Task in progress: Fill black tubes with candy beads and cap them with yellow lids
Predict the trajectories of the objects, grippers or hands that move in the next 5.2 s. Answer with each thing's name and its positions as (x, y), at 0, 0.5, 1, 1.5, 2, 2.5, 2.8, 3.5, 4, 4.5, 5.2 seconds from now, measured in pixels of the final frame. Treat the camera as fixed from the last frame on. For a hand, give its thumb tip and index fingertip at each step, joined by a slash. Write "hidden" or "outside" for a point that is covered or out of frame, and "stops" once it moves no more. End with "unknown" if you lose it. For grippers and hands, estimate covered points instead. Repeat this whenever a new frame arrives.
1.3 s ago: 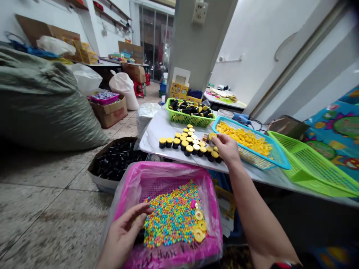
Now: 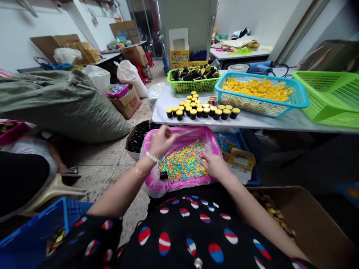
black tube: (164, 176) (174, 162) (192, 158) (194, 165) (188, 169) (175, 174) (171, 170) (181, 177) (182, 178) (182, 179) (175, 179)
yellow lid: hidden hidden hidden hidden hidden hidden hidden hidden (189, 173) (183, 178) (178, 176)
left hand: (177, 136)/(171, 134) (174, 168)/(174, 163) (178, 173)/(182, 171) (180, 191)/(182, 186) (169, 197)/(174, 188) (180, 180)/(177, 173) (176, 176)/(174, 167) (181, 182)/(183, 172) (181, 183)/(184, 173) (181, 183)/(184, 173) (180, 180)/(180, 171)
right hand: (201, 162)/(199, 162) (189, 166)/(187, 160) (192, 163)/(186, 159) (192, 170)/(187, 163) (187, 176)/(184, 166) (200, 164)/(197, 158) (203, 177)/(202, 176) (200, 175)/(200, 175) (188, 173)/(190, 174) (183, 172)/(187, 173) (178, 171)/(178, 178)

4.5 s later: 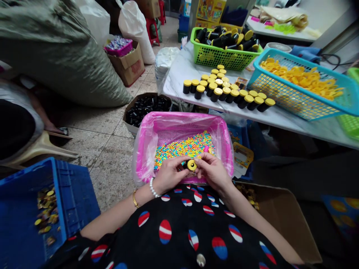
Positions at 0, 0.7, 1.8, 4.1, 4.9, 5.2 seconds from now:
black tube: (187, 165) (184, 165) (185, 160) (175, 76) (196, 166) (198, 165)
yellow lid: (192, 165) (191, 163) (192, 157) (177, 72) (201, 168) (203, 166)
left hand: (188, 170)/(193, 160) (191, 168)/(193, 159) (196, 166)/(192, 149) (178, 75)/(176, 74) (193, 166)/(205, 163) (193, 168)/(204, 163)
right hand: (194, 159)/(196, 161) (193, 158)/(188, 165) (192, 157)/(185, 158) (196, 160)/(191, 156) (205, 155)/(188, 168) (203, 159)/(191, 173)

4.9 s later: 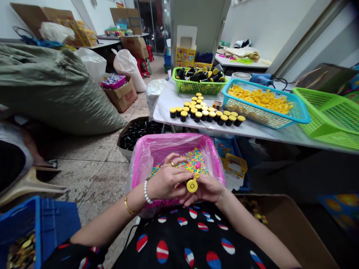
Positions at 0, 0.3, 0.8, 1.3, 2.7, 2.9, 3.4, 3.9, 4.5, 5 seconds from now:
pink basket of candy beads: (177, 166) (177, 166) (177, 166) (177, 166) (177, 166) (177, 166) (177, 166) (177, 166) (177, 167) (184, 167)
black tube: (187, 185) (189, 183) (186, 179) (187, 183) (156, 116) (164, 108) (170, 105) stops
yellow lid: (192, 186) (194, 184) (191, 177) (193, 182) (158, 111) (164, 104) (170, 102) stops
left hand: (185, 186)/(195, 181) (186, 187)/(195, 181) (189, 183)/(192, 174) (189, 185)/(193, 177) (161, 119)/(160, 115) (167, 109)/(167, 106) (173, 173)/(174, 173) (177, 189)/(178, 187) (160, 185)/(160, 176) (162, 183)/(163, 174)
right hand: (194, 173)/(181, 188) (193, 177)/(184, 193) (193, 170)/(184, 184) (194, 189)/(188, 186) (199, 165)/(197, 162) (195, 170)/(192, 168) (194, 178)/(191, 174) (195, 168)/(194, 160) (201, 177)/(197, 171) (210, 159)/(212, 149)

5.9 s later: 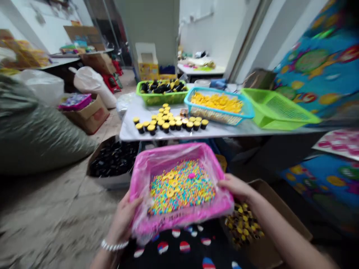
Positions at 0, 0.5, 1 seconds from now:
pink basket of candy beads: (179, 187) (205, 172) (219, 179)
right hand: (219, 186)/(213, 188) (225, 168)/(223, 165) (241, 180)/(240, 177)

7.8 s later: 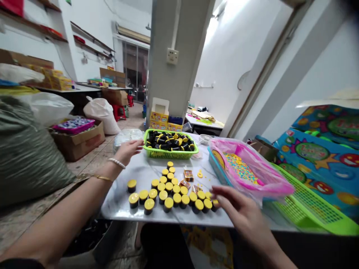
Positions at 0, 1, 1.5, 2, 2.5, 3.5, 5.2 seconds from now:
left hand: (147, 140)/(145, 144) (146, 144)/(150, 145) (145, 145)/(152, 144) (144, 149)/(148, 146) (143, 150)/(149, 146) (137, 148)/(145, 153) (144, 151)/(142, 151)
right hand: (216, 200)/(213, 191) (270, 186)/(267, 190) (261, 182)/(260, 181) (221, 193)/(219, 185) (192, 149)/(194, 148) (211, 185)/(209, 178) unknown

